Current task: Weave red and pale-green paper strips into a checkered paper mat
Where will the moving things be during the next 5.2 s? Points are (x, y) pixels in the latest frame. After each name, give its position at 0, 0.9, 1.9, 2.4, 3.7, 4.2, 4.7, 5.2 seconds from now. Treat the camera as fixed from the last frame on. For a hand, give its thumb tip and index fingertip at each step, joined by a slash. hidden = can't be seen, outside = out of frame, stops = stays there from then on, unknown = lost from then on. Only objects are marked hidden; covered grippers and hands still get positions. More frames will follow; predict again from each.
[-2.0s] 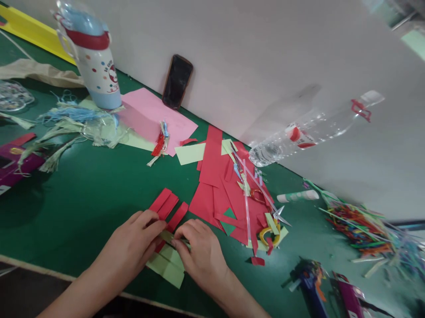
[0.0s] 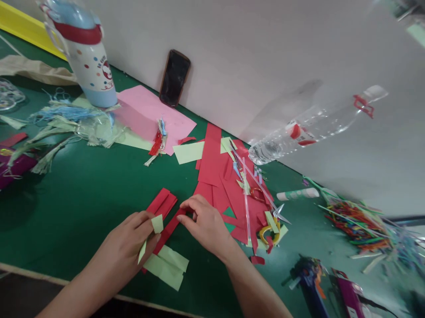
red and pale-green woven paper mat: (162, 239) (163, 240) (163, 239) (162, 239) (167, 238) (164, 231) (164, 233) (163, 237)
left hand: (157, 230)/(158, 239) (151, 240)/(167, 236) (154, 242)/(165, 235) (153, 239)/(163, 229) (163, 271)/(171, 241) (176, 308)/(187, 257) (160, 276)/(178, 249) (144, 255)/(160, 216)
right hand: (180, 216)/(181, 211) (181, 261)/(175, 267) (179, 249)/(171, 242) (174, 267)/(171, 252) (189, 245)/(182, 231) (179, 228)/(178, 224) (178, 224)/(176, 212) (165, 219)/(160, 199)

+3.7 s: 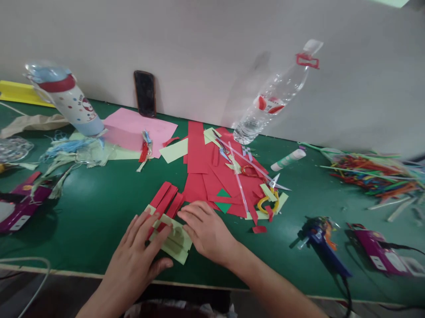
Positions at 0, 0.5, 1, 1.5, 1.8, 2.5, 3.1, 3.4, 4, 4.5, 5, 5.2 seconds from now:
red and pale-green woven paper mat: (165, 224) (162, 221) (162, 222) (163, 226) (163, 226) (166, 225) (166, 225) (168, 234) (168, 244) (146, 224) (153, 219) (157, 215)
left hand: (168, 254)/(170, 227) (185, 281)/(188, 238) (166, 258)/(176, 232) (151, 245)/(157, 210) (149, 242)/(156, 212) (150, 240)/(162, 223) (156, 248)/(167, 224) (160, 279)/(173, 238) (164, 266)/(175, 247) (149, 224)/(156, 216) (152, 214)/(156, 205) (151, 213)/(155, 205)
right hand: (184, 225)/(176, 216) (175, 215)/(175, 213) (172, 212)/(170, 203) (162, 211)/(155, 196) (163, 209)/(154, 196) (181, 226)/(175, 212) (180, 262)/(175, 234) (179, 303)/(171, 262) (181, 283)/(170, 275) (204, 198)/(202, 183) (174, 225)/(173, 212) (174, 202)/(175, 201)

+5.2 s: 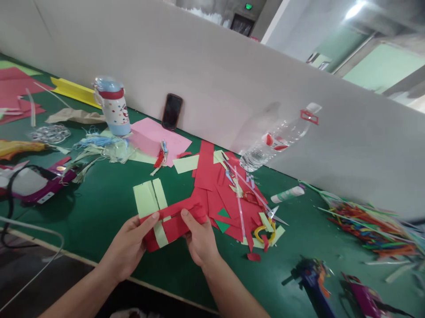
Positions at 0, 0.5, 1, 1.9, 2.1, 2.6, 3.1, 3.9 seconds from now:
red and pale-green woven paper mat: (165, 217) (165, 216) (163, 213) (168, 234) (172, 228) (166, 225) (167, 191) (164, 180)
left hand: (163, 214)/(163, 208) (163, 216)/(167, 206) (161, 218)/(165, 207) (163, 238)/(171, 235) (159, 221)/(167, 214) (158, 213)/(163, 211) (155, 190)/(161, 188) (149, 190)/(159, 187)
right hand: (184, 209)/(182, 209) (183, 207)/(184, 205) (192, 207)/(191, 200) (170, 219)/(170, 207) (177, 208)/(176, 200) (174, 205)/(176, 189) (173, 179)/(180, 162) (200, 178)/(206, 165)

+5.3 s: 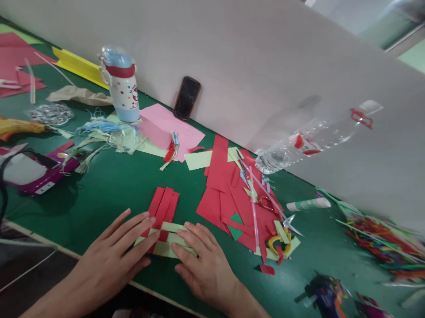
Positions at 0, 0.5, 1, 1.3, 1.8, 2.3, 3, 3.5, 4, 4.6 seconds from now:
red and pale-green woven paper mat: (164, 229) (168, 225) (162, 226) (163, 237) (161, 236) (163, 238) (164, 238) (164, 230) (164, 238) (163, 237)
left hand: (153, 253)/(161, 237) (160, 243)/(169, 216) (140, 255)/(150, 231) (140, 246)/(151, 240) (138, 238)/(151, 239) (127, 250)/(149, 247) (146, 241)/(155, 249) (152, 240)/(160, 237) (144, 244)/(153, 238) (142, 248)/(152, 239)
right hand: (177, 266)/(173, 248) (175, 279)/(174, 246) (175, 268)/(173, 242) (177, 281)/(176, 252) (173, 230)/(167, 224) (172, 247)/(171, 239) (174, 207)/(171, 195) (164, 268)/(155, 265) (170, 246)/(181, 237) (175, 245)/(177, 248)

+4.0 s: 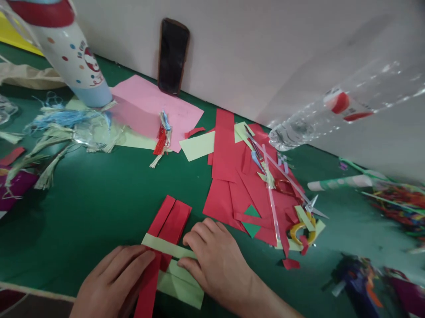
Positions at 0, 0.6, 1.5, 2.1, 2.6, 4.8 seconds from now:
left hand: (141, 272)/(153, 257) (140, 276)/(152, 258) (143, 264)/(150, 255) (146, 270)/(151, 258) (148, 262)/(156, 250) unknown
right hand: (176, 261)/(187, 248) (182, 259)/(184, 264) (178, 254)/(183, 261) (178, 256)/(183, 260) (177, 261)/(180, 260) (193, 241)/(192, 247)

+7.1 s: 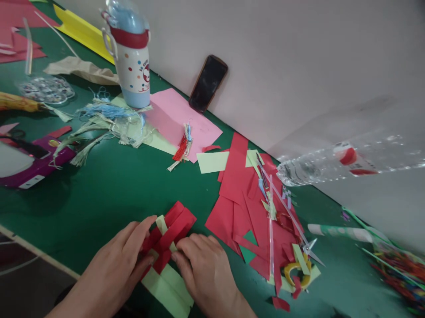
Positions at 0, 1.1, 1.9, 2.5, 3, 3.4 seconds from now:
left hand: (147, 247)/(155, 219) (146, 249)/(157, 224) (138, 254)/(153, 253) (135, 256)/(153, 251) (140, 258)/(157, 250) (141, 258)/(152, 245)
right hand: (176, 250)/(178, 257) (173, 260)/(169, 260) (194, 240)/(181, 237) (180, 250)/(183, 255) (171, 220)/(170, 215) (181, 210)/(177, 208)

